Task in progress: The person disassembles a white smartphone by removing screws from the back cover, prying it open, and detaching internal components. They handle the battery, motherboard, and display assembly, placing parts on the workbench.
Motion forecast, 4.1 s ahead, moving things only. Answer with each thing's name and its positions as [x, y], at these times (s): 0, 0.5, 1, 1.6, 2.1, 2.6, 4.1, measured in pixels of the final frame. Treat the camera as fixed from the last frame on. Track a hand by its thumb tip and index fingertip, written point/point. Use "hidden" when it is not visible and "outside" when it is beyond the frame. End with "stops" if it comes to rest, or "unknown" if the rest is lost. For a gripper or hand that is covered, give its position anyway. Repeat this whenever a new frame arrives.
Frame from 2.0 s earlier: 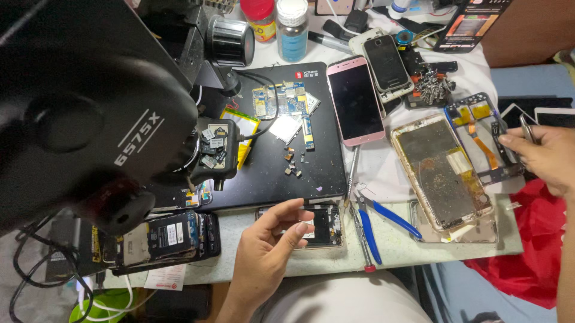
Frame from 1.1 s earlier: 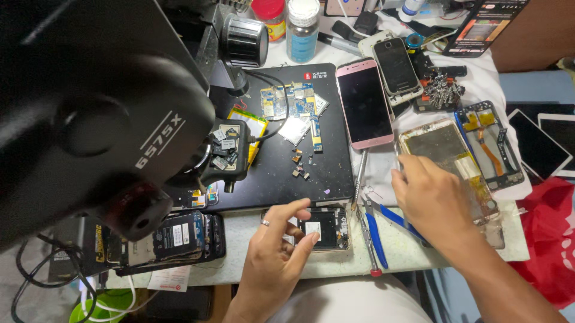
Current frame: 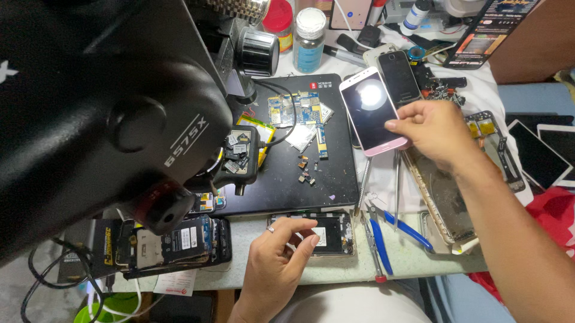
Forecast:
pink smartphone: [373, 111] [395, 82] [342, 124] [351, 153] [356, 112] [357, 106] [343, 110]
small white smartphone: [400, 76] [400, 76] [400, 76] [395, 76] [418, 45] [436, 62] [343, 203]
left hand: [315, 239]/[315, 227] [314, 239]/[314, 227] [324, 177]/[322, 160] [346, 178]/[354, 174] [352, 133]/[358, 133] [369, 150]/[337, 112] [322, 218]/[325, 191]
right hand: [390, 125]/[393, 119] [421, 94]/[413, 95] [366, 139]/[363, 137] [392, 89]/[409, 68] [420, 53]/[428, 48] [441, 67]/[436, 68] [369, 214]/[373, 192]

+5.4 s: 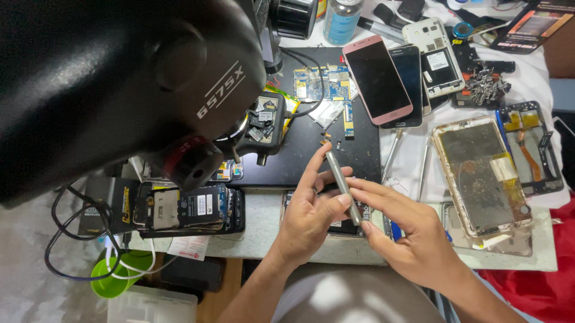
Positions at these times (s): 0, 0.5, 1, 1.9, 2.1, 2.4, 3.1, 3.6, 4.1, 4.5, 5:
small white smartphone: [343, 187] [342, 194] [339, 195] [345, 192] [357, 201] [344, 195] [345, 199] [333, 194] [334, 192] [323, 190] [320, 191]
silver-white phone back cover: [345, 187] [344, 194] [342, 196] [346, 191] [359, 200] [347, 194] [373, 177] [538, 146] [484, 174] stops
left hand: [344, 198]/[326, 147] [330, 187]/[328, 157] [333, 190]/[321, 160] [349, 203]/[321, 154] [364, 215]/[336, 160] [349, 206]/[326, 153] [350, 211]/[336, 154] [337, 190]/[333, 157] [340, 187]/[334, 156] [329, 194]/[318, 151] [290, 169]/[319, 154]
right hand: [367, 226]/[353, 191] [368, 223]/[356, 198] [366, 225]/[357, 197] [372, 230]/[368, 197] [383, 212]/[376, 190] [366, 235]/[361, 199] [397, 211]/[394, 183] [550, 180]/[573, 157] [519, 189]/[528, 174] [415, 215]/[413, 200] [383, 271]/[387, 252]

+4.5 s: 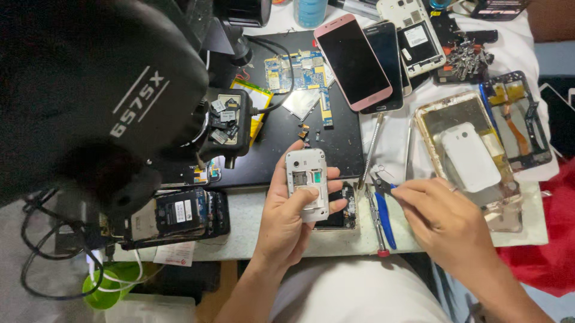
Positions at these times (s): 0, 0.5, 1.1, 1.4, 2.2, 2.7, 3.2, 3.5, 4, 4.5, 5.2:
small white smartphone: [307, 185] [305, 186] [308, 189] [310, 193] [376, 175] [381, 177] [352, 194] [331, 202] [324, 204] [318, 194] [317, 189]
red-capped precision screwdriver: [376, 223] [376, 223] [387, 225] [414, 202] [406, 196] [410, 196] [466, 183] [410, 181] [393, 185] [368, 172] [348, 161]
left hand: [313, 189]/[301, 145] [272, 166]/[303, 148] [282, 171]/[305, 151] [284, 172]/[309, 153] [386, 178]/[388, 157] [392, 178]/[385, 167] [347, 168]/[369, 147] [312, 170]/[336, 161] [303, 173]/[338, 164] [298, 163]/[331, 154] [299, 157]/[329, 151]
right hand: [402, 206]/[399, 190] [376, 263]/[379, 244] [409, 258]/[404, 241] [450, 208]/[443, 201] [416, 197]/[417, 176] [405, 199]/[400, 199] [444, 192]/[485, 160] [396, 189]/[416, 159] [376, 191]/[392, 164] [366, 178]/[386, 171] [371, 178]/[367, 167]

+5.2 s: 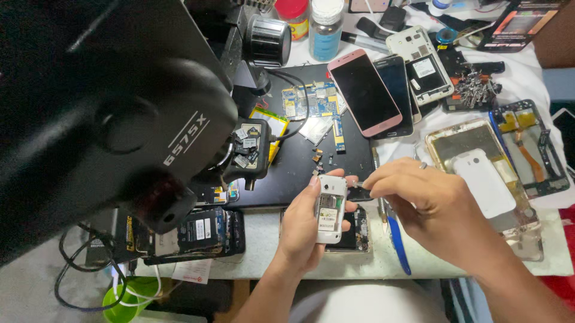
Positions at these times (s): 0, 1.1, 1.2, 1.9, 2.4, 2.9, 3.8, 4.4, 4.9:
small white smartphone: [330, 209] [332, 209] [333, 210] [333, 211] [333, 210] [335, 210] [338, 197] stops
red-capped precision screwdriver: [361, 185] [379, 190] [371, 189] [381, 190] [384, 193] [389, 189] [384, 192] [359, 194] [370, 195]
left hand: [313, 179]/[341, 172] [317, 177]/[345, 175] [318, 178]/[346, 175] [320, 178]/[348, 176] [320, 178]/[348, 175] [321, 180]/[341, 168] [358, 208]/[356, 215] [358, 212]/[357, 214] [359, 212]/[354, 214]
right hand: [383, 201]/[379, 190] [379, 201]/[382, 183] [383, 196]/[381, 182] [384, 199]/[386, 180] [386, 205]/[379, 182] [398, 200]/[401, 190] [393, 202]/[395, 194] [366, 203]/[371, 195] [370, 200]/[377, 192]

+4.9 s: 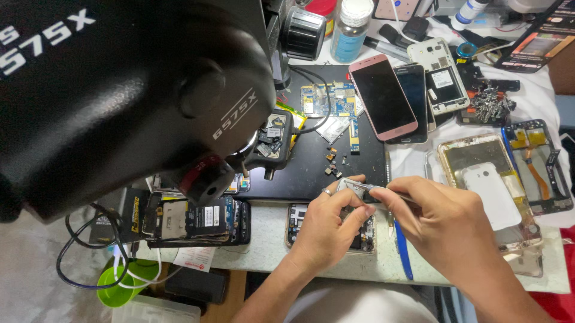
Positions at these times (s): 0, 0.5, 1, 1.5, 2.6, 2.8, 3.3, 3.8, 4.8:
small white smartphone: [352, 194] [350, 194] [349, 194] [350, 194] [344, 209] [345, 209] [348, 208] [358, 217] [354, 215]
red-capped precision screwdriver: [382, 192] [384, 191] [379, 192] [380, 192] [410, 201] [410, 200] [489, 202] [422, 222] [404, 222]
left hand: [368, 209]/[362, 211] [372, 218]/[362, 214] [373, 218]/[367, 218] [368, 213]/[368, 212] [352, 189]/[367, 196] [354, 191]/[366, 200] [363, 199]/[370, 204] [367, 201]/[376, 214] [369, 202]/[379, 220]
right hand: [382, 197]/[389, 190] [384, 200]/[380, 175] [374, 204]/[377, 180] [380, 202]/[380, 179] [414, 215]/[413, 202] [413, 214]/[413, 202] [470, 194]/[490, 175] [375, 215]/[374, 205] [380, 213]/[379, 207]

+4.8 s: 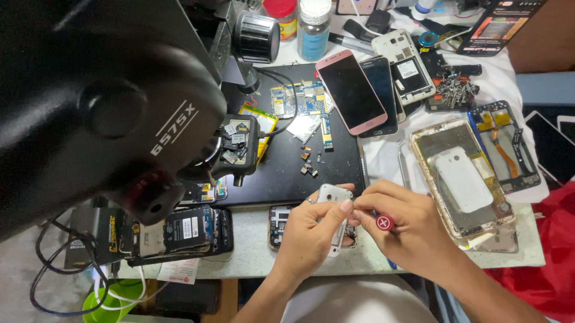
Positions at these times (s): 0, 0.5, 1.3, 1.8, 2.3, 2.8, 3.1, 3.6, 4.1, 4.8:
small white smartphone: [335, 215] [318, 209] [311, 197] [312, 197] [314, 196] stops
red-capped precision screwdriver: [382, 220] [479, 84] [373, 223] [351, 232] [338, 239] [336, 235] [341, 235] [335, 232] [353, 231] [355, 230]
left hand: [348, 201]/[360, 218] [294, 181]/[322, 165] [285, 173]/[308, 153] [286, 173]/[311, 153] [288, 171]/[313, 152] stops
right hand: [358, 212]/[356, 206] [474, 82]/[469, 81] [361, 233]/[381, 197] [341, 244]/[357, 211] [349, 251]/[355, 241] [354, 243]/[356, 237] [355, 247]/[360, 237] [352, 246]/[351, 236] [354, 249]/[354, 219] [358, 246]/[357, 220]

